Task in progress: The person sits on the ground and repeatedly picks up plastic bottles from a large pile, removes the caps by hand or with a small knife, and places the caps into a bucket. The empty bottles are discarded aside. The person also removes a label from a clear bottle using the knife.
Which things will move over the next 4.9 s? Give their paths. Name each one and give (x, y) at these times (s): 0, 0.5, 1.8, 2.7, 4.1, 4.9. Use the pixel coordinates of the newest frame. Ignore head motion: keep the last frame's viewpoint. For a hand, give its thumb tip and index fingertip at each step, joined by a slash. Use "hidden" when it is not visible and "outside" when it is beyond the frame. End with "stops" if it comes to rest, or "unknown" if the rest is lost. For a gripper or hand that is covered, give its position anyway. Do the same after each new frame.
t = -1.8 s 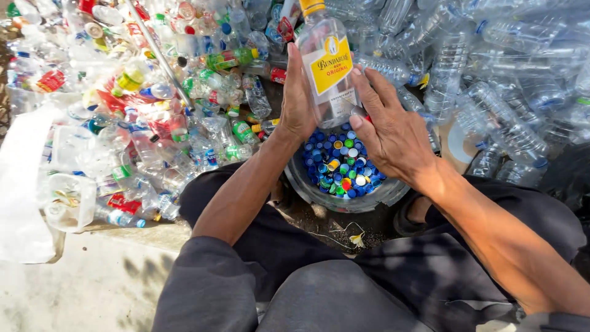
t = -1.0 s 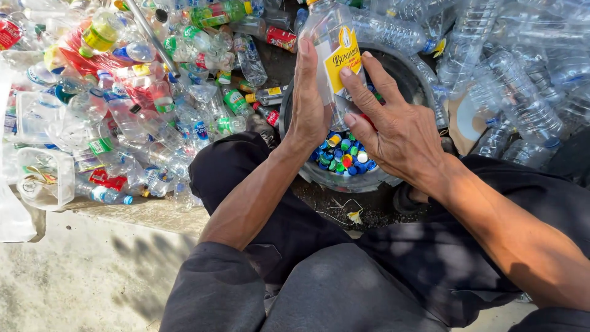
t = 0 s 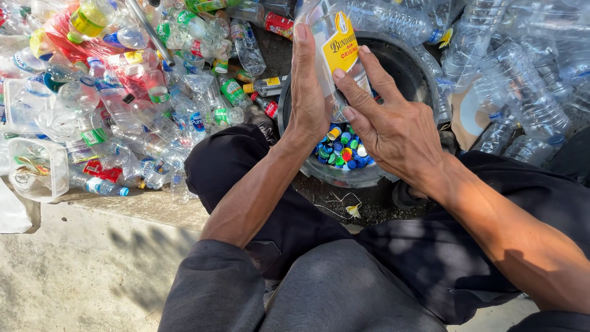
clear rum bottle with yellow cap: (336, 51) (335, 54) (343, 58) (339, 62) (340, 71) (373, 94)
red utility knife: (370, 113) (370, 114) (376, 104) (374, 86) (474, 41) hidden
left hand: (302, 41)/(319, 12) (305, 45)/(323, 18) (329, 54)/(331, 27) (330, 55)/(332, 32) (300, 60)/(349, 41) (351, 73)/(386, 61)
right hand: (349, 110)/(338, 76) (355, 117)/(347, 75) (356, 96)/(361, 87) (347, 82)/(359, 79) (434, 22)/(446, 21) unknown

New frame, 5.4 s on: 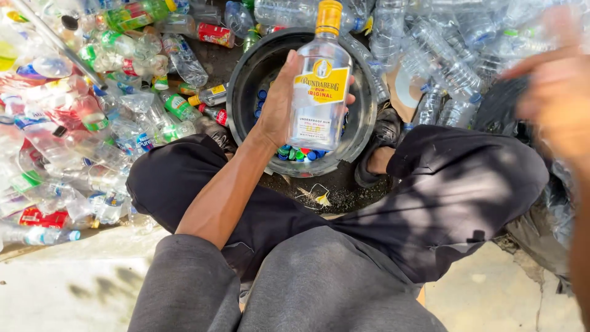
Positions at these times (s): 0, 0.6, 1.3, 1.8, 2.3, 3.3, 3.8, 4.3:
clear rum bottle with yellow cap: (320, 85) (320, 94) (325, 96) stops
red utility knife: hidden (370, 124) (377, 114) (361, 129) (359, 126) hidden hidden (350, 117)
left hand: (289, 56)/(339, 60) (299, 60)/(331, 68) (305, 62)/(335, 69) (303, 63)/(332, 69) (305, 62)/(333, 70) (310, 70)/(335, 74) (310, 66)/(335, 72) (314, 60)/(335, 70)
right hand: (530, 85)/(509, 73) (360, 130)/(344, 95) (360, 122)/(343, 104) (356, 135)/(340, 108) (354, 135)/(340, 105) (350, 125)/(336, 101) (347, 131)/(333, 101) (351, 120)/(333, 97)

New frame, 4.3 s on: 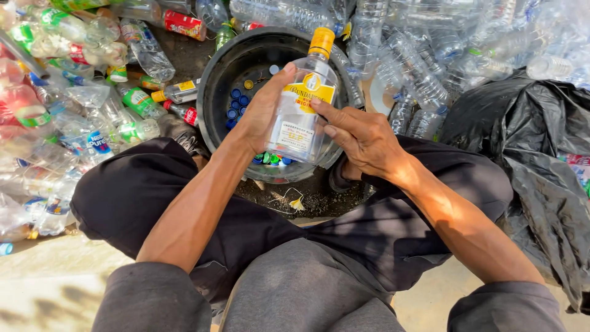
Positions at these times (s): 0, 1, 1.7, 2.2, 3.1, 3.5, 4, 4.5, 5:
red utility knife: (330, 124) (329, 123) (340, 129) (330, 113) (333, 108) (344, 116) (330, 103) (329, 106) (328, 110)
left hand: (293, 65)/(313, 76) (289, 71)/(314, 80) (287, 70)/(315, 79) (289, 72)/(314, 80) (291, 74)/(310, 78) (294, 76)/(312, 81) (293, 75)/(310, 75) (296, 70)/(304, 67) (295, 75)/(305, 69)
right hand: (331, 127)/(314, 103) (325, 130)/(314, 103) (326, 135)/(319, 96) (325, 121)/(318, 94) (326, 116)/(320, 88) (330, 119)/(326, 85) (326, 111)/(321, 84) (331, 100)/(319, 78) (326, 114)/(318, 83)

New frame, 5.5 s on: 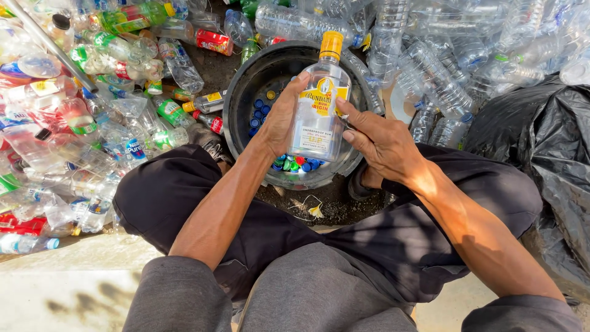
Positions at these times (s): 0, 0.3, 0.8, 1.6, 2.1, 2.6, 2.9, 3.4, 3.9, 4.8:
clear rum bottle with yellow cap: (320, 101) (320, 102) (323, 99) outside outside outside outside outside outside outside
red utility knife: (352, 125) (359, 134) (351, 120) outside outside outside outside outside outside outside
left hand: (306, 71)/(326, 77) (304, 68)/(329, 79) (311, 72)/(330, 77) outside outside outside outside outside outside outside
right hand: (347, 134)/(341, 101) (346, 136)/(340, 97) (351, 125)/(341, 97) outside outside outside outside outside outside outside

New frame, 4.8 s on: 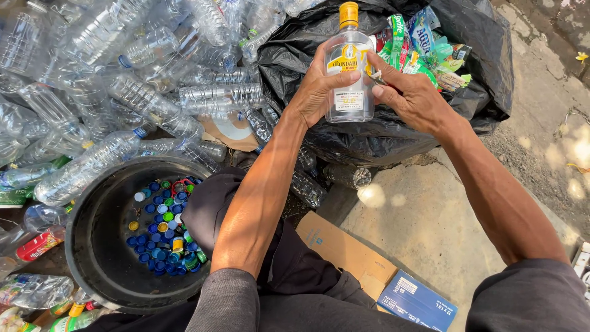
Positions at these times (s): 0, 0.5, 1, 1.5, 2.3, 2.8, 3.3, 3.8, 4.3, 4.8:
clear rum bottle with yellow cap: (349, 68) (347, 70) (349, 80) (348, 80) (344, 102) (339, 107) (342, 109) (339, 103) stops
red utility knife: (383, 83) (380, 84) (382, 72) (384, 88) (377, 92) hidden hidden hidden (367, 100) (363, 104)
left hand: (355, 80)/(342, 35) (353, 82)/(341, 37) (355, 91)/(346, 48) (353, 84)/(341, 44) (344, 93)/(346, 86) (339, 96)/(342, 90) (343, 100)/(346, 94) (345, 103)/(335, 77) (346, 106)/(335, 71) (345, 111)/(341, 78)
right hand: (376, 89)/(368, 56) (375, 92)/(367, 60) (375, 77)/(369, 48) (380, 96)/(370, 64) (373, 96)/(379, 102) (365, 97)/(367, 103) (365, 94)/(367, 103) (379, 89)/(373, 98) (362, 105)/(369, 108) (356, 107)/(346, 87)

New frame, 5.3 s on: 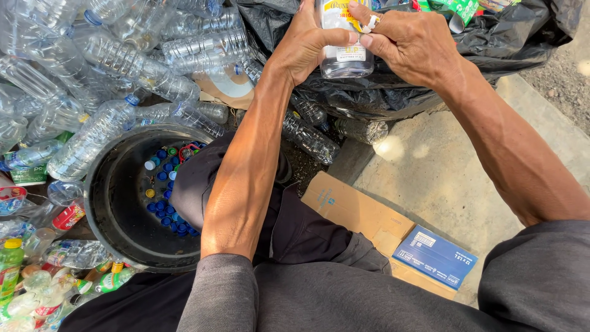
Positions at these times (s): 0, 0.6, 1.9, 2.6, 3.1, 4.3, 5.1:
left hand: (351, 43)/outside (350, 43)/outside (348, 48)/outside (352, 52)/outside (351, 54)/outside (353, 55)/outside (348, 52)/outside
right hand: (367, 37)/(353, 11) (369, 42)/(355, 10) (365, 30)/(353, 15) (361, 29)/(373, 36) (361, 14)/(359, 11) (371, 4)/(378, 33) (362, 37)/(352, 5)

